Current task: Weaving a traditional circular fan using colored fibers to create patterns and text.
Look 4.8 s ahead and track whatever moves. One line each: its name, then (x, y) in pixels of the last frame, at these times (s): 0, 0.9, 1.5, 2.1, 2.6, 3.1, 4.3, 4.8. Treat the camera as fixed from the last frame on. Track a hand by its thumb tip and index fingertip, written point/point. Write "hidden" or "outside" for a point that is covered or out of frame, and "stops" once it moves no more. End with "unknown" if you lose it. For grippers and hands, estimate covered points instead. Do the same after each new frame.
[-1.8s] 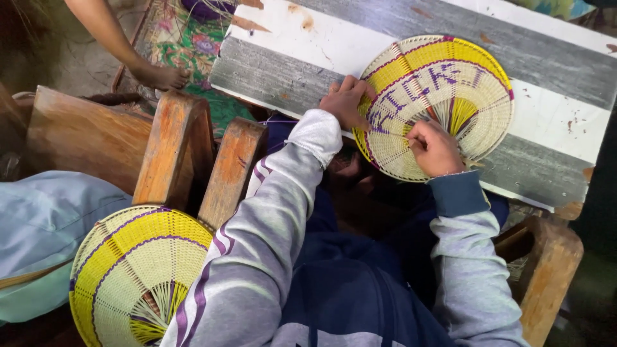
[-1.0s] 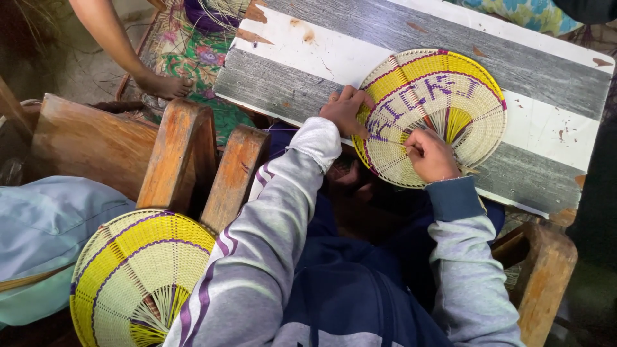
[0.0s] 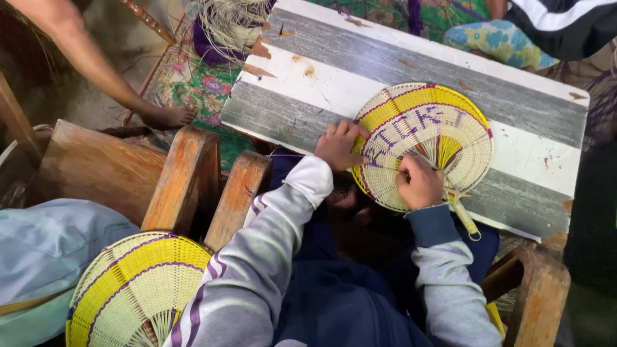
thin pale weaving stick: (394, 171) (392, 171) (392, 171) (393, 170) (408, 170) (412, 170) (404, 185) (405, 185)
purple fiber strand: (292, 155) hidden hidden (306, 159) (316, 157) stops
left hand: (369, 161)/(364, 137) (364, 164)/(366, 143) (361, 165)/(368, 143) (392, 173)/(389, 161) (410, 166)/(405, 156) (415, 166)/(413, 159) (396, 161)/(386, 159) (399, 204)/(390, 165)
right hand: (399, 173)/(403, 171) (395, 174)/(402, 173) (392, 175)/(403, 174) (396, 174)/(403, 177) (418, 180)/(419, 176) (410, 177)/(402, 178) stops

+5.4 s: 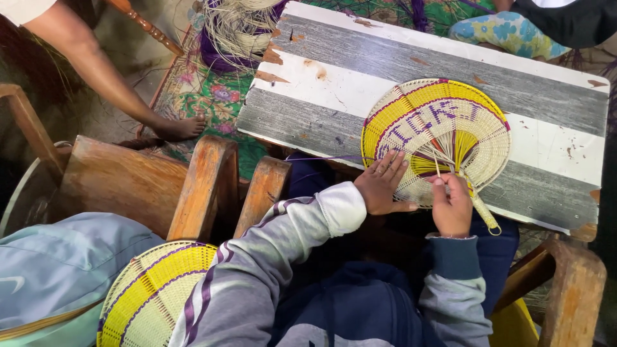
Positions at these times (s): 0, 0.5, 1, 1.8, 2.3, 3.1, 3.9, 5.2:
thin pale weaving stick: (439, 173) (434, 179) (426, 159) hidden hidden hidden hidden hidden
purple fiber strand: (331, 157) (331, 157) (331, 157) (331, 157) (330, 163) (309, 162) hidden hidden
left hand: (418, 210)/(405, 164) (403, 209)/(405, 163) (397, 187)/(402, 170) (402, 197)/(402, 179) (378, 154)/(378, 155) (374, 167)/(372, 150) (382, 167)/(370, 119) unknown
right hand: (438, 178)/(433, 177) (435, 184)/(434, 180) (429, 161)/(428, 157) (404, 150)/(417, 142) (405, 150)/(419, 143) (403, 152)/(417, 144) stops

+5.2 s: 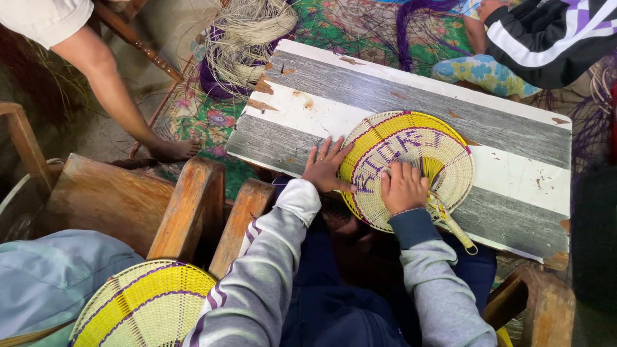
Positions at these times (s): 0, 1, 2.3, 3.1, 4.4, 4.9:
right hand: (382, 176)/(392, 170) (381, 177)/(392, 169) (382, 176)/(392, 169) (381, 177)/(392, 169) (389, 132)/(391, 119) (379, 191)/(386, 186)

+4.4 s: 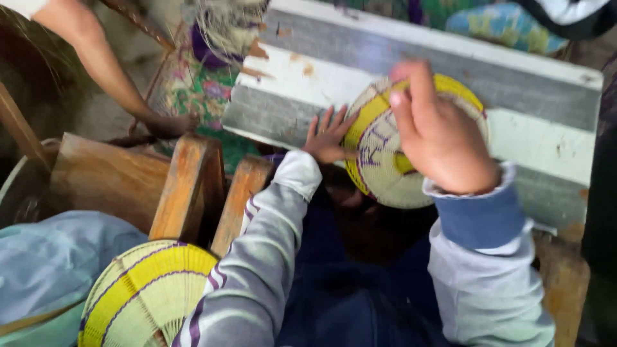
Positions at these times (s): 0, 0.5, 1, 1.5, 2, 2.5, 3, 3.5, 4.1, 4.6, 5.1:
right hand: (397, 95)/(398, 80) (385, 161)/(393, 155) stops

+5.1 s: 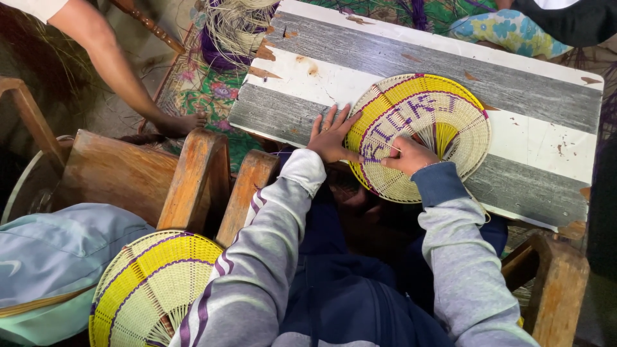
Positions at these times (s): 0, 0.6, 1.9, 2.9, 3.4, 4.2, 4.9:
thin pale weaving stick: (394, 148) (394, 148) (394, 148) (395, 149) (394, 148) (395, 148) (426, 163)
left hand: (366, 163)/(360, 113) (366, 163)/(360, 113) (366, 163)/(360, 113) (366, 163)/(360, 113) (366, 164)/(360, 113) (377, 157)/(362, 109) (373, 152)/(363, 107)
right hand: (382, 161)/(394, 157) (382, 161)/(394, 156) (383, 161)/(394, 157) (382, 162)/(394, 157) (381, 161)/(393, 156) (384, 161)/(394, 156) (422, 134)/(413, 125)

